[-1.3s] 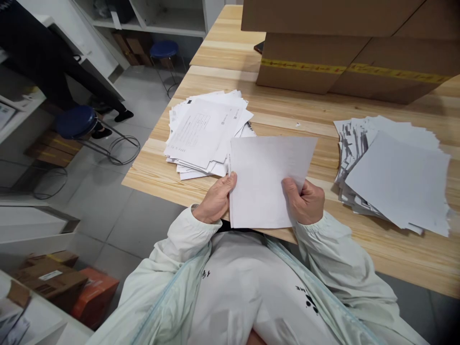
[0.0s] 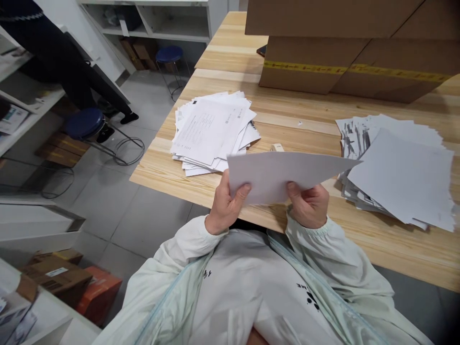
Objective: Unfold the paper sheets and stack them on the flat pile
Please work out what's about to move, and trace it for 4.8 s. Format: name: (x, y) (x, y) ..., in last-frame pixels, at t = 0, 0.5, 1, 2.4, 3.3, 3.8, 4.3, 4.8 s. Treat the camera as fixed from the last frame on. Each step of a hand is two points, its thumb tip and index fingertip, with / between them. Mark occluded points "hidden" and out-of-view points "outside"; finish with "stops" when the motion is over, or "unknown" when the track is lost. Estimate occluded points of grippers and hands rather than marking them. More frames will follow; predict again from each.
blank-faced white paper sheets: (280, 175) (308, 214) (316, 201) (302, 213) outside (383, 158) stops
left hand: (250, 185)/(244, 169) (294, 218)/(296, 207) (288, 200)/(297, 196) (279, 198)/(287, 192) (275, 191)/(287, 187) (210, 164)/(208, 150) (186, 148)/(187, 131) (203, 151)/(206, 151)
right hand: (289, 183)/(287, 178) (330, 209)/(336, 189) unknown

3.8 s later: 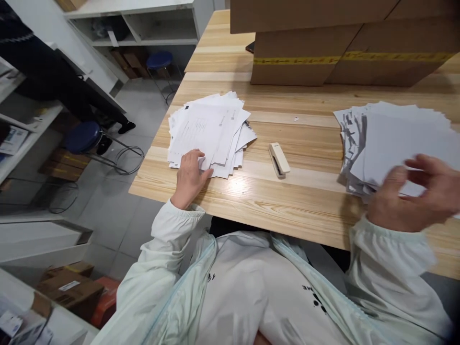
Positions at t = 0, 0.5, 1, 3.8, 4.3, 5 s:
printed report sheets: hidden hidden hidden (216, 160) (236, 182) (230, 177)
paper sheet with small printed table: (201, 132) (194, 134) (193, 133) hidden (196, 160) (196, 160)
left hand: (207, 170)/(204, 156) (181, 156)/(181, 139) (199, 157)/(202, 156) unknown
right hand: (395, 179)/(413, 150) (222, 158)/(217, 158) (222, 159)/(213, 153) (224, 150)/(226, 141) (250, 177)/(246, 160) (235, 197)/(238, 164)

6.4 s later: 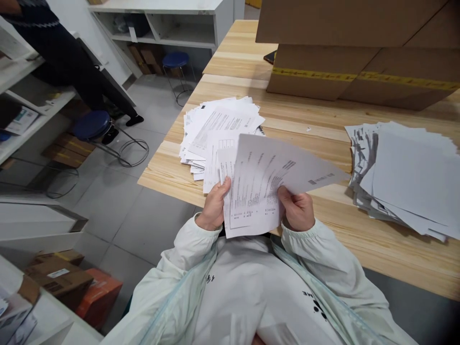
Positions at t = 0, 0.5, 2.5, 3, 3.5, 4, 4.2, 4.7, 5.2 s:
printed report sheets: (264, 184) (273, 180) (325, 220) (325, 220) (323, 234) (328, 206) (376, 198) (410, 177) (410, 177)
paper sheet with small printed table: (218, 158) (218, 158) (218, 158) (218, 158) (218, 158) (218, 158) (218, 158) (218, 158) (231, 160)
left hand: (230, 174)/(239, 171) (222, 171)/(231, 165) (299, 213)/(306, 205) (294, 206)/(304, 199) (294, 207)/(304, 200) (284, 215)/(294, 212) (292, 214)/(306, 211) (237, 194)/(238, 178) (226, 185)/(230, 184)
right hand: (282, 187)/(278, 184) (293, 185)/(300, 204) unknown

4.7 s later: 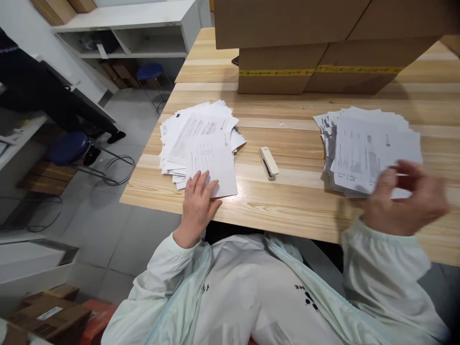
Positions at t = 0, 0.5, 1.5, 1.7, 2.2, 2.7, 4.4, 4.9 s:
paper sheet with small printed table: (212, 165) (208, 166) (197, 168) (198, 169) (261, 110) (280, 94) (239, 130) (242, 129)
paper sheet with dense text: (198, 130) (198, 130) (198, 130) (198, 130) (198, 130) (198, 140) (195, 168) (197, 169)
left hand: (221, 197)/(219, 182) (209, 189)/(214, 188) (219, 183)/(211, 181) (218, 184)/(213, 181) (173, 153)/(170, 147) (181, 155)/(170, 141) (190, 176)/(176, 172) (193, 175)/(176, 173)
right hand: (348, 168)/(335, 161) (239, 173)/(240, 169) (220, 201)/(214, 176) (218, 200)/(215, 174) (260, 156)/(268, 138) (269, 152)/(270, 143) (241, 169)/(239, 168) unknown

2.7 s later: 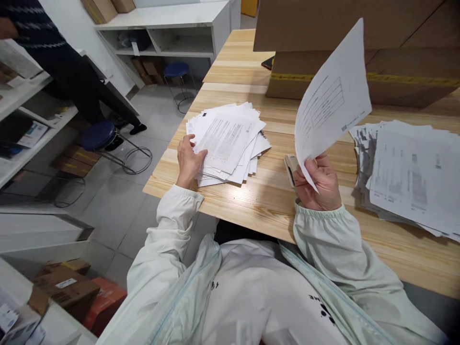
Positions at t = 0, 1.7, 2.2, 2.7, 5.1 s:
paper sheet with small printed table: (332, 101) (278, 135) (281, 134) (284, 133) (246, 172)
paper sheet with dense text: (226, 140) (221, 167) (222, 168) (222, 168) (198, 179)
left hand: (205, 152)/(196, 138) (212, 174)/(199, 169) (214, 173)/(198, 170) (209, 173)/(198, 169) (181, 175)/(190, 181)
right hand: (304, 160)/(305, 151) (270, 174)/(265, 173) unknown

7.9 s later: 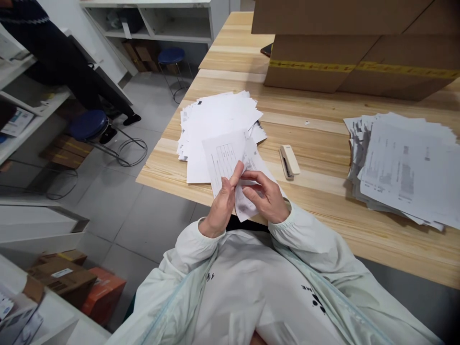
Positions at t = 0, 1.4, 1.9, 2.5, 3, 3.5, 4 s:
paper sheet with dense text: (250, 187) (251, 199) (252, 201) (249, 206) (250, 209) (250, 212) (252, 213)
left hand: (225, 174)/(249, 164) (227, 175)/(234, 163) (249, 186)/(244, 166) (248, 182)/(247, 175) (242, 178)/(243, 184) (250, 184)/(246, 181) (247, 184)/(246, 182)
right hand: (241, 190)/(241, 177) (248, 183)/(249, 179) (250, 183)/(250, 181) (249, 185)/(247, 184) (247, 186)/(246, 188) (247, 189)/(247, 187) (262, 179)/(249, 188)

